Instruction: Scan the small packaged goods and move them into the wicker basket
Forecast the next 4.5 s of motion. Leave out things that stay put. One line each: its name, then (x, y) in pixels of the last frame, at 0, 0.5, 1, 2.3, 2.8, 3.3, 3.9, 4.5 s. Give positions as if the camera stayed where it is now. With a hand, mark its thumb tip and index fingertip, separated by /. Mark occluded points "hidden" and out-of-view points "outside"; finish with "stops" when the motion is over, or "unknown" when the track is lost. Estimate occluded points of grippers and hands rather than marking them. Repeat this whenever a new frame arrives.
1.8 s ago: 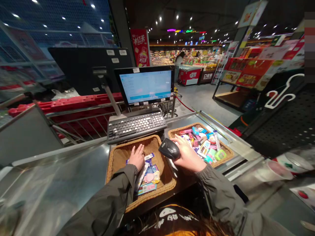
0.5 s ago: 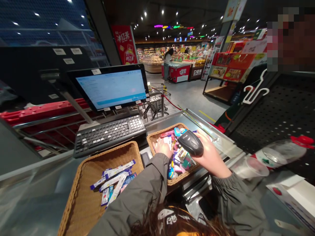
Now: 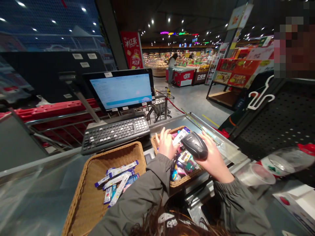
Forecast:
black barcode scanner: (195, 146) (171, 151) (136, 164) (136, 165) (142, 161) (169, 151) (202, 142) (200, 139)
white and blue stick packet: (180, 136) (149, 131) (117, 143) (119, 161) (125, 170) hidden hidden hidden
left hand: (178, 142)/(174, 140) (142, 139)/(142, 132) (108, 152)/(111, 144) (112, 167)/(114, 160) (120, 183)/(121, 175) (150, 161)/(147, 158) (177, 140)/(176, 137) (163, 142)/(161, 143)
right hand: (193, 154)/(193, 138) (175, 162)/(170, 146) (140, 175)/(133, 159) (139, 176)/(134, 160) (146, 172)/(140, 157) (169, 161)/(167, 144) (198, 149)/(201, 136) (197, 146)/(199, 134)

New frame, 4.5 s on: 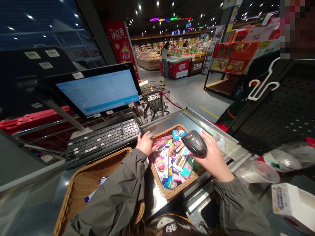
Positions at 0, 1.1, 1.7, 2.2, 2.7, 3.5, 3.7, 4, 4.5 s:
black barcode scanner: (195, 144) (179, 149) (182, 148) (176, 152) (140, 165) (111, 186) (113, 186) (117, 185) (130, 179)
pink candy tube: (160, 142) (156, 156) (158, 153) (150, 151) (106, 155) (74, 172) (79, 172) (99, 174) (114, 181)
left hand: (155, 146)/(154, 147) (150, 157)/(148, 158) (153, 155)/(151, 155) (141, 153)/(141, 154) (91, 163)/(92, 160) (59, 184)/(60, 180) (67, 182)/(68, 179) (91, 181)/(92, 180) (106, 186)/(109, 187)
right hand: (192, 152)/(193, 138) (177, 161)/(176, 145) (180, 158)/(181, 143) (177, 162)/(173, 146) (145, 175)/(136, 158) (115, 201)/(109, 185) (118, 199)/(110, 181) (121, 198)/(115, 180) (134, 192)/(127, 174)

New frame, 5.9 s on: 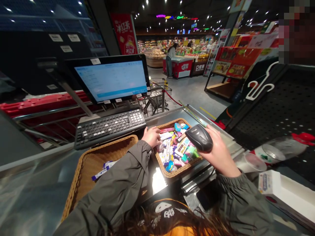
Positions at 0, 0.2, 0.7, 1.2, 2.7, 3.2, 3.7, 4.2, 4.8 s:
black barcode scanner: (199, 138) (197, 138) (177, 143) (142, 152) (120, 174) (118, 181) (139, 168) (186, 143) (189, 134)
pink and white egg-shaped candy: (160, 147) (159, 146) (148, 133) (103, 142) (93, 173) (108, 174) (113, 203) stops
left hand: (160, 143)/(160, 143) (156, 142)/(158, 143) (147, 129)/(147, 132) (111, 134)/(111, 138) (94, 164)/(96, 167) (108, 182)/(110, 183) (126, 170)/(126, 168) (158, 143)/(157, 140) (162, 137)/(161, 136)
right hand: (197, 148)/(198, 133) (195, 147)/(196, 132) (179, 151)/(175, 136) (147, 159)/(140, 147) (126, 186)/(118, 171) (125, 191)/(115, 178) (144, 177)/(136, 162) (184, 153)/(185, 139) (188, 141)/(188, 130)

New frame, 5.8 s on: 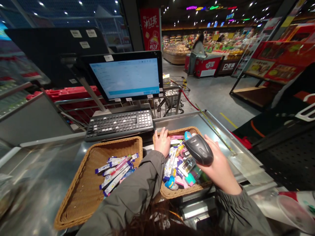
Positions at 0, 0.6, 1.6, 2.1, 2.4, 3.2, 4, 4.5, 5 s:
black barcode scanner: (199, 149) (195, 155) (125, 167) (119, 171) (121, 174) (159, 170) (217, 161) (220, 153) (215, 155)
flat white packet: (175, 143) (160, 147) (111, 159) (102, 165) (116, 169) (133, 164) hidden hidden hidden
thin brown snack stick: hidden hidden hidden hidden hidden hidden hidden (189, 148) (185, 143)
left hand: (169, 142)/(169, 141) (146, 151)/(149, 153) (78, 169)/(85, 171) (67, 175)/(73, 176) (93, 176)/(98, 176) (124, 160)/(125, 162) (174, 148)/(174, 146) (185, 152)/(185, 151) (183, 143)/(186, 141)
right hand: (196, 158)/(198, 141) (192, 165)/(195, 147) (129, 179)/(120, 163) (124, 185)/(115, 166) (124, 188)/(118, 168) (159, 184)/(155, 163) (211, 171)/(216, 150) (214, 163)/(220, 145) (209, 166)/(215, 146)

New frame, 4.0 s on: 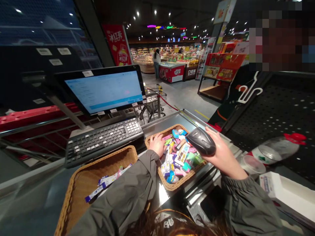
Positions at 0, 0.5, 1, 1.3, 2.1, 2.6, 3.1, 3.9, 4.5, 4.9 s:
black barcode scanner: (201, 142) (202, 136) (199, 139) (186, 146) (119, 184) (107, 196) (130, 184) (194, 158) (212, 152) (213, 149)
thin brown snack stick: hidden (179, 144) (175, 140) (157, 137) (114, 155) (107, 160) (126, 164) stops
left hand: (167, 146)/(166, 145) (177, 147)/(176, 147) (174, 139)/(175, 136) (149, 140)/(149, 137) (86, 173)/(91, 167) (75, 180)/(79, 174) (113, 172)/(114, 169) (163, 165)/(161, 160) (178, 159)/(177, 152) (179, 158)/(176, 150)
right hand: (199, 151)/(198, 134) (199, 145)/(200, 131) (197, 148)/(197, 133) (186, 156)/(184, 138) (125, 198)/(114, 182) (112, 209)/(99, 193) (135, 196)/(127, 176) (191, 171)/(193, 150) (208, 162)/(210, 144) (210, 158)/(211, 141)

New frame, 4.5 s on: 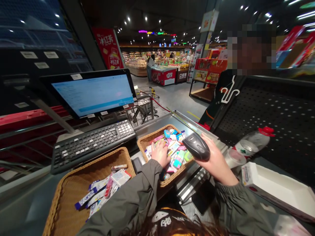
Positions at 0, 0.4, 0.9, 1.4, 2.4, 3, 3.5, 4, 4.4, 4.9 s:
black barcode scanner: (197, 146) (198, 144) (191, 146) (150, 160) (103, 183) (114, 183) (126, 179) (174, 162) (187, 153) (186, 148)
long yellow and blue packet: hidden (165, 142) (161, 141) (109, 154) (44, 188) (82, 189) (89, 194) (90, 191) (86, 198) (86, 198)
left hand: (170, 156)/(168, 150) (170, 156)/(167, 149) (152, 148)/(152, 144) (112, 159)/(110, 153) (67, 185)/(64, 179) (90, 189)/(90, 182) (88, 200)/(88, 192) (91, 197)/(86, 189) (155, 159)/(153, 162) (163, 161)/(160, 161)
right hand: (194, 155)/(195, 139) (196, 152)/(196, 137) (189, 155)/(188, 139) (155, 168)/(147, 154) (110, 197)/(99, 180) (121, 194)/(112, 181) (129, 193)/(123, 174) (172, 174)/(173, 152) (185, 163)/(186, 146) (184, 156)/(184, 140)

